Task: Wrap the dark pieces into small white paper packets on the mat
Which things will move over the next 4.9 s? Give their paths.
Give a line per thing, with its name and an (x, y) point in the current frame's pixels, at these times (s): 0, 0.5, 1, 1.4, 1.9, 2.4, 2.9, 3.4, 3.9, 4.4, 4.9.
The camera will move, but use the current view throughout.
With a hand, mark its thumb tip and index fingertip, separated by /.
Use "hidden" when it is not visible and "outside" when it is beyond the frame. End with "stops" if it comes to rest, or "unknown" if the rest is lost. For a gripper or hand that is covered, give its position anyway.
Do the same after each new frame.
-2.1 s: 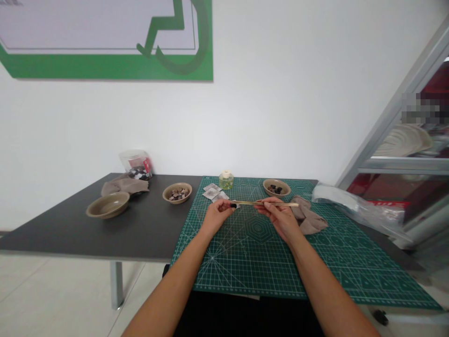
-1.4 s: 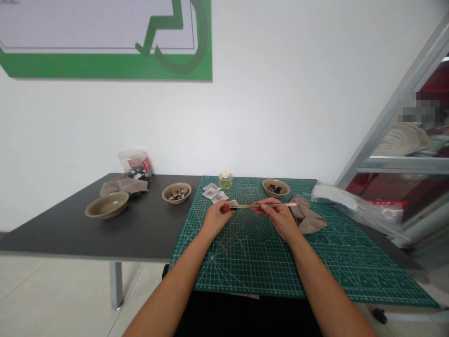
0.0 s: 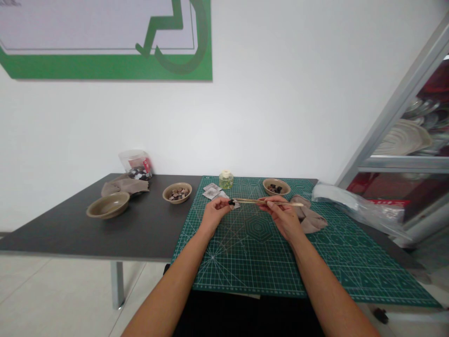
pair of thin wooden sticks: (268, 202) (268, 201) (268, 201) (268, 201) (268, 200) (247, 165) (226, 162) (222, 162) stops
small dark piece: (232, 202) (231, 200) (231, 200) (231, 200) (233, 204) (235, 207) (233, 207) (233, 203) (240, 205) hidden hidden
left hand: (234, 206)/(231, 203) (233, 205)/(231, 201) (232, 205)/(230, 201) (232, 205)/(230, 201) (236, 209)/(234, 205) (237, 211)/(235, 208) (235, 210)/(233, 207) (230, 206)/(235, 203) (237, 211)/(242, 204) (234, 209)/(235, 201) (231, 208)/(232, 200)
right hand: (267, 203)/(266, 202) (270, 201)/(270, 200) (270, 202)/(268, 201) (270, 202)/(269, 200) (268, 200)/(267, 199) (240, 163)/(243, 165) (225, 160)/(228, 158) (238, 201)/(237, 193) (241, 209)/(240, 199) (279, 184)/(281, 178) (293, 200)/(298, 202)

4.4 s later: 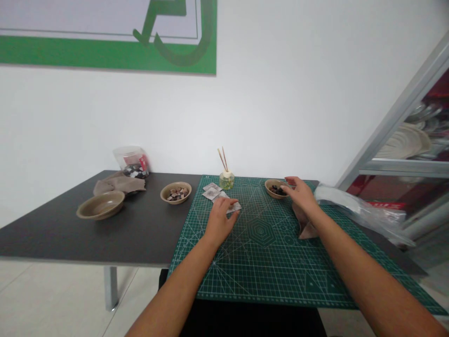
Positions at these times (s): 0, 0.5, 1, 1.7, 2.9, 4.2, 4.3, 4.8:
small dark piece: hidden hidden hidden hidden (180, 191) (255, 202) (255, 203) (260, 206)
brown cloth: (305, 223) (307, 220) (281, 225) (271, 233) (326, 225) stops
left hand: (236, 212)/(238, 203) (233, 210)/(234, 202) (239, 214)/(240, 205) (244, 220)/(247, 211) (176, 196)/(180, 197) (254, 210)/(258, 199) (253, 211)/(258, 199) (218, 203)/(228, 201)
right hand: (281, 186)/(283, 179) (296, 203)/(300, 205) (277, 215)/(276, 218) (269, 223)/(268, 227) (263, 206)/(256, 205) (258, 205)/(258, 201) (255, 208)/(257, 202) (260, 201)/(260, 202)

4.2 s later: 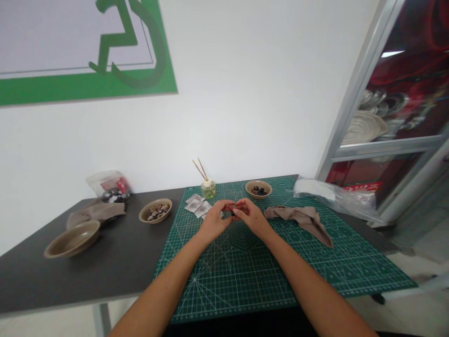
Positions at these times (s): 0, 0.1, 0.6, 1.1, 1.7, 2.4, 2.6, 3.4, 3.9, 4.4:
small dark piece: (232, 209) (232, 210) (238, 211) (240, 209) (235, 219) (237, 218) (235, 217) (238, 216) (233, 220) (233, 217)
small smudged white paper square: (212, 217) (212, 217) (212, 217) (227, 218) (226, 223) stops
left hand: (232, 216)/(235, 204) (232, 217)/(235, 205) (199, 215)/(209, 211) (219, 224)/(228, 220) (225, 225)/(226, 220) (223, 225)/(228, 211) stops
right hand: (234, 211)/(235, 207) (232, 214)/(234, 208) (237, 207)/(238, 208) (238, 211)/(237, 205) (235, 220)/(231, 219) (235, 220)/(234, 220) (235, 218)/(233, 218) stops

